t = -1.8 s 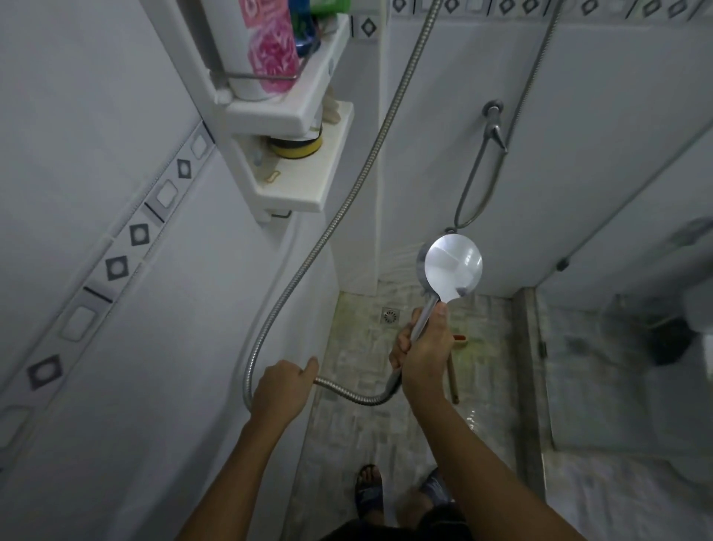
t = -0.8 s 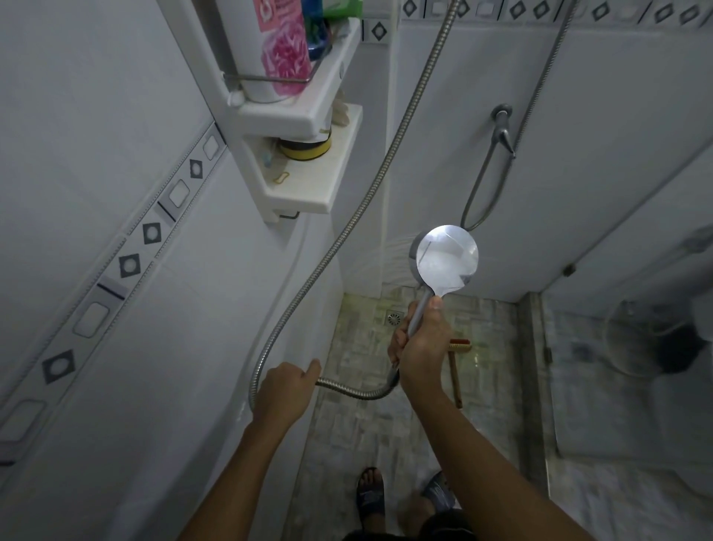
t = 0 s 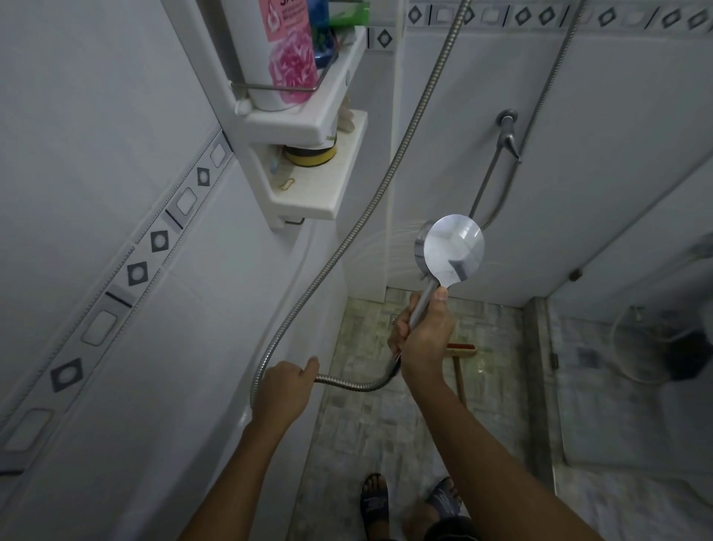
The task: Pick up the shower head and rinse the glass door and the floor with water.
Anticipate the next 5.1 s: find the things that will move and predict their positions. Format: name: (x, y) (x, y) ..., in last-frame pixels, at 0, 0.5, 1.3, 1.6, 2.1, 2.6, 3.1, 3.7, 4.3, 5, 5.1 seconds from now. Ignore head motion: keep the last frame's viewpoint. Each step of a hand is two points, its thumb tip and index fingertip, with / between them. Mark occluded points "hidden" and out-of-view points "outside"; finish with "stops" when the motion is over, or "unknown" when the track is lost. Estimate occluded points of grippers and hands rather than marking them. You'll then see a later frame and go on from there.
chrome shower head: (451, 252) (450, 264) (427, 316) (432, 345) (532, 395) (694, 467) outside outside (701, 318) (694, 323) (659, 316)
metal shower hose: (276, 332) (276, 334) (281, 352) (288, 361) (350, 353) (432, 337) (464, 308) (462, 287) (448, 280) stops
left hand: (313, 354)/(302, 396) (314, 353)/(301, 395) (326, 387)/(308, 424) (341, 407)/(320, 439) (409, 425)/(389, 446) (503, 439)/(480, 453) (535, 412)/(514, 429) (525, 372)/(510, 397) (515, 360)/(500, 383) (515, 364)/(498, 388) (511, 365)/(495, 390)
right hand: (439, 288)/(406, 307) (439, 295)/(408, 318) (424, 340)/(398, 364) (427, 370)/(405, 394) (524, 421)/(489, 435) (671, 488)/(617, 484) outside/(663, 452) outside/(664, 379) (694, 340)/(638, 354) (684, 344)/(633, 363) (652, 344)/(619, 364)

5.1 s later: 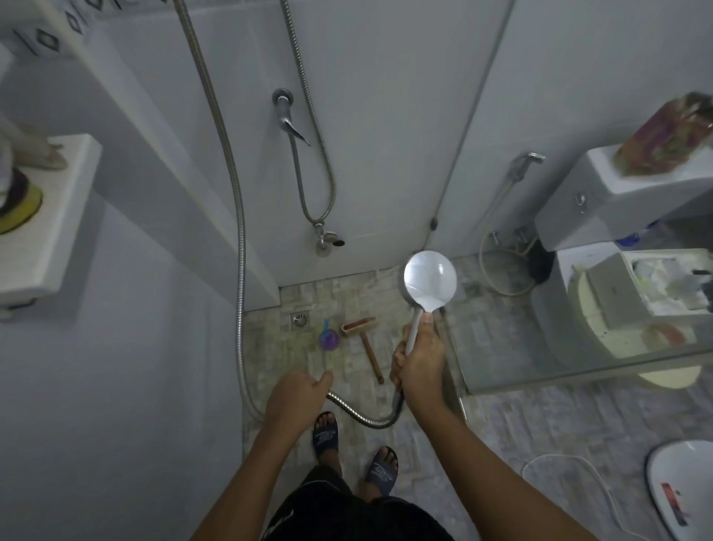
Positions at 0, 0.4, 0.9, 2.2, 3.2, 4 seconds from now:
chrome shower head: (429, 284) (367, 284) (274, 280) (191, 317) (170, 289) (201, 290)
metal shower hose: (239, 312) (203, 329) (141, 339) (94, 375) (81, 367) (104, 343)
left hand: (330, 371)/(315, 406) (279, 379)/(273, 414) (207, 379)/(186, 418) (155, 415)/(133, 455) (144, 401)/(119, 442) (166, 384)/(138, 418)
right hand: (428, 314)/(408, 343) (367, 313)/(348, 346) (270, 305)/(263, 336) (193, 342)/(189, 378) (172, 318)/(170, 346) (196, 320)/(197, 350)

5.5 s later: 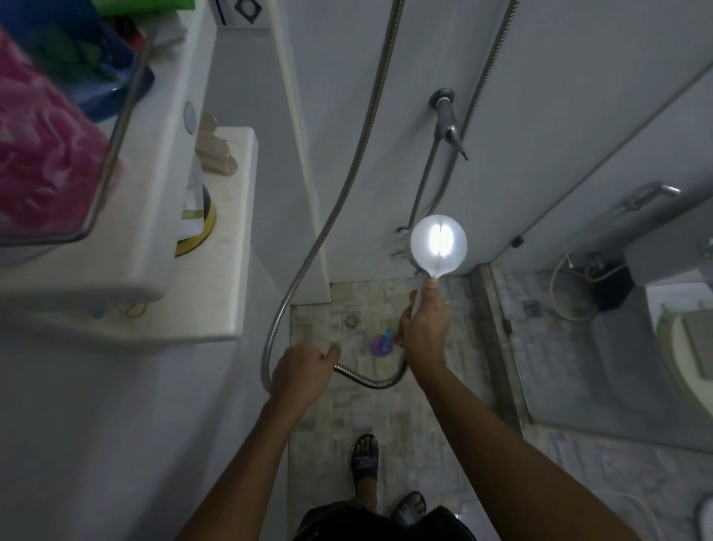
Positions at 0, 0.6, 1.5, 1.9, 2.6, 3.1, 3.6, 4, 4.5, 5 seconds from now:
chrome shower head: (438, 249) (534, 299) (543, 352) (477, 352) (373, 351) (376, 368) (393, 376) (524, 397) outside outside
metal shower hose: (285, 303) (332, 298) (340, 316) (292, 337) (229, 383) (228, 403) (226, 410) (304, 372) (415, 316) (445, 287)
left hand: (337, 345)/(319, 378) (394, 364)/(374, 391) (408, 395)/(383, 419) (367, 408)/(343, 435) (306, 437)/(278, 473) (308, 457)/(281, 492) (315, 459)/(289, 496) (392, 443)/(368, 472) (506, 439)/(476, 450) (562, 398)/(538, 418)
right hand: (434, 276)/(409, 312) (521, 322)/(486, 346) (534, 375)/(494, 396) (469, 377)/(439, 402) (374, 376)/(359, 413) (377, 394)/(366, 434) (388, 408)/(373, 436) (511, 422)/(474, 442) (699, 500)/(629, 483) outside/(710, 433)

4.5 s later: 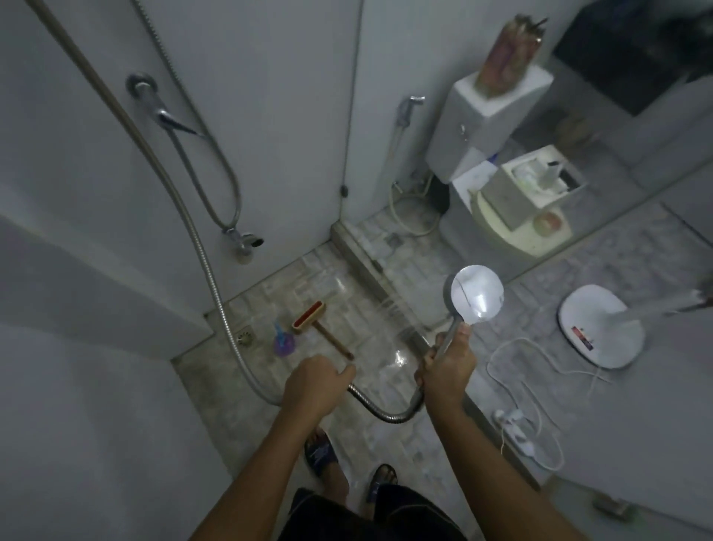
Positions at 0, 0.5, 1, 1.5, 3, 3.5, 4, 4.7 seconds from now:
chrome shower head: (474, 298) (510, 228) (428, 174) (363, 164) (266, 406) (306, 341) (370, 270) (307, 205)
metal shower hose: (218, 307) (223, 266) (245, 242) (217, 282) outside (194, 509) (238, 397) (216, 315)
left hand: (351, 364)/(332, 390) (376, 304)/(362, 332) (358, 264)/(357, 283) (321, 287)/(328, 306) (293, 533)/outside (317, 470)/(327, 518) (353, 387)/(356, 424) (311, 313)/(315, 353)
right hand: (467, 324)/(436, 340) (499, 252)/(464, 271) (430, 186)/(409, 223) (371, 180)/(361, 215) (296, 432)/(312, 463) (327, 379)/(322, 394) (376, 315)/(377, 318) (321, 238)/(320, 263)

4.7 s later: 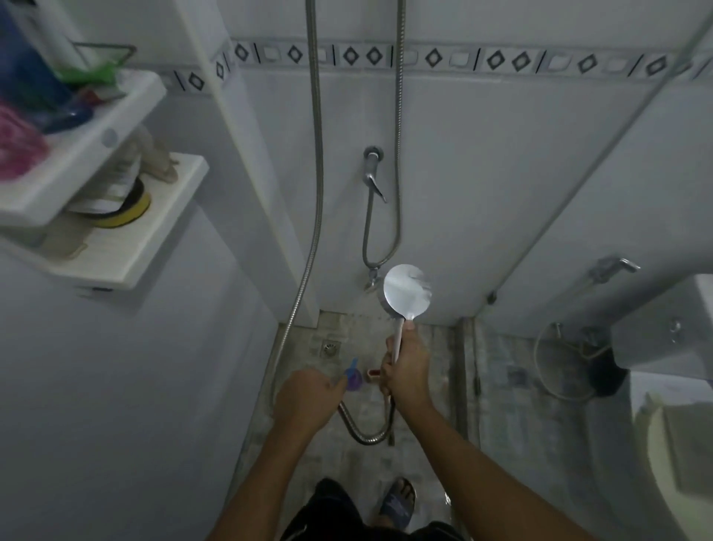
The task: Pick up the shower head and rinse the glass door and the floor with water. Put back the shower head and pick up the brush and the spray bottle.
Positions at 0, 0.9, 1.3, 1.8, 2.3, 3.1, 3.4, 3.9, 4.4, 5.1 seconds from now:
chrome shower head: (405, 294) (451, 157) (469, 143) (471, 116) (569, 36) hidden hidden hidden hidden hidden
metal shower hose: (289, 323) (323, 187) (331, 183) (337, 172) (345, 104) outside outside outside outside (489, 105)
left hand: (347, 375)/(325, 406) (369, 190)/(352, 218) (383, 189)/(368, 209) (380, 178)/(363, 194) (418, 94)/(389, 120) outside outside outside outside (513, 33)/outside
right hand: (396, 326)/(385, 344) (441, 172)/(416, 201) (453, 159)/(431, 185) (452, 139)/(435, 165) (551, 61)/(501, 88) unknown

